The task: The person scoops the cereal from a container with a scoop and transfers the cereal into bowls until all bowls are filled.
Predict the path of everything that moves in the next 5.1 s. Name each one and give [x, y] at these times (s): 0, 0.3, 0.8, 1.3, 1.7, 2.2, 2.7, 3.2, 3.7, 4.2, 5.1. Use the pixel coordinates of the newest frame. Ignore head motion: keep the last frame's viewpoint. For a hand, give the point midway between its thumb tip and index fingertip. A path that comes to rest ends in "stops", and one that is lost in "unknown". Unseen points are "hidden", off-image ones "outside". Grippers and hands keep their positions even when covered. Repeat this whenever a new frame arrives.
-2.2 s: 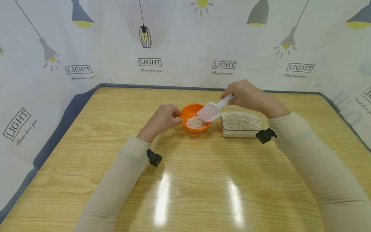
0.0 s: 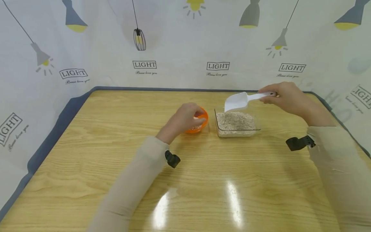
white plastic scoop: [243, 100] [248, 101] [251, 107] [253, 112] [251, 115] [249, 117] [247, 118] [244, 119] [247, 119] [249, 118] [254, 114]
left hand: [204, 117] [210, 118] [217, 121] [220, 124] [216, 126] [219, 126] [217, 126] [219, 126] [217, 127] [217, 127] [215, 121]
right hand: [256, 97] [260, 99] [263, 104] [264, 108] [261, 111] [260, 114] [256, 117] [253, 118] [257, 118] [260, 117] [268, 115]

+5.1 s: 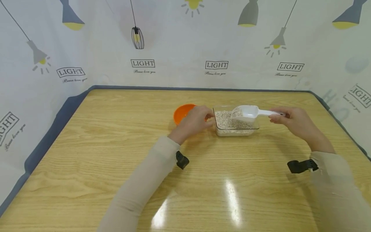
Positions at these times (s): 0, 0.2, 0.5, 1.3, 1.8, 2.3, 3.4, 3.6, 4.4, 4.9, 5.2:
white plastic scoop: [252, 113] [253, 111] [253, 109] [240, 103] [222, 102] [213, 105] [199, 111] [200, 111] [200, 107] [203, 106] [204, 104]
left hand: [214, 120] [211, 118] [207, 116] [188, 112] [176, 114] [176, 117] stops
right hand: [267, 114] [268, 112] [267, 110] [254, 105] [236, 102] [226, 104] [211, 106] [210, 106] [208, 103] [211, 101] [213, 100]

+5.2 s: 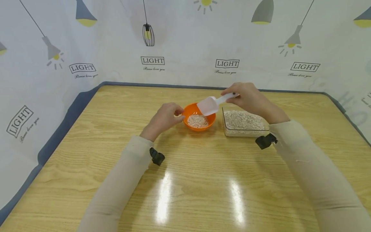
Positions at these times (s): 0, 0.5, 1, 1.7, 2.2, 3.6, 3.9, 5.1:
white plastic scoop: [214, 104] [221, 100] [234, 98] [253, 98] [261, 103] [270, 109] [268, 109] [258, 117]
left hand: [185, 115] [186, 115] [188, 112] [203, 113] [215, 114] [226, 122] [225, 124] [224, 125]
right hand: [223, 99] [231, 97] [245, 96] [266, 95] [273, 100] [278, 103] [276, 104] [267, 115]

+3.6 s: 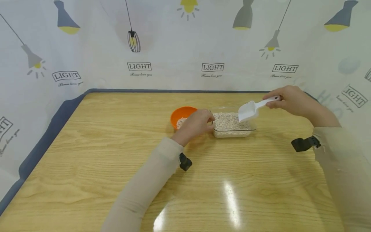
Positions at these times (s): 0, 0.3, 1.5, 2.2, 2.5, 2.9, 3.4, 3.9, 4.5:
white plastic scoop: [254, 109] [252, 109] [244, 117] [243, 119] [244, 119] [245, 118] [247, 115] [249, 113] [246, 105]
left hand: [214, 124] [213, 126] [211, 126] [210, 126] [211, 127] [211, 127] [211, 127] [210, 123] [203, 114]
right hand: [261, 103] [259, 104] [252, 115] [252, 118] [254, 117] [256, 118] [258, 116] [261, 114] [258, 108]

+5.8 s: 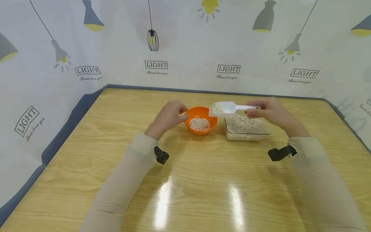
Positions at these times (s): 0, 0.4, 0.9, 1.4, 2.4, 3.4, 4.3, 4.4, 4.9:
white plastic scoop: [230, 108] [226, 111] [223, 113] [220, 113] [217, 111] [219, 110] [224, 106] [225, 106] [232, 105]
right hand: [244, 108] [239, 110] [235, 112] [232, 109] [227, 107] [228, 107] [233, 103] [234, 103] [242, 102]

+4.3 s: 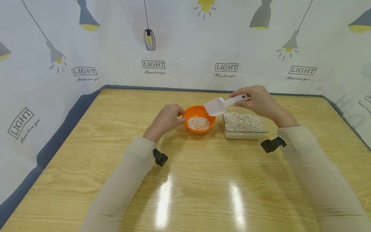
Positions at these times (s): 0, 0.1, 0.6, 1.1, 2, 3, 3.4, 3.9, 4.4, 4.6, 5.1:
white plastic scoop: [222, 104] [223, 104] [230, 103] [242, 102] [253, 109] [258, 114] [260, 114] [261, 116] [260, 118] stops
left hand: [186, 117] [188, 117] [193, 115] [199, 115] [212, 117] [221, 123] [225, 126] stops
right hand: [231, 102] [232, 101] [240, 100] [251, 101] [264, 106] [268, 110] [271, 110] [270, 112] [268, 114] [268, 116] [267, 117]

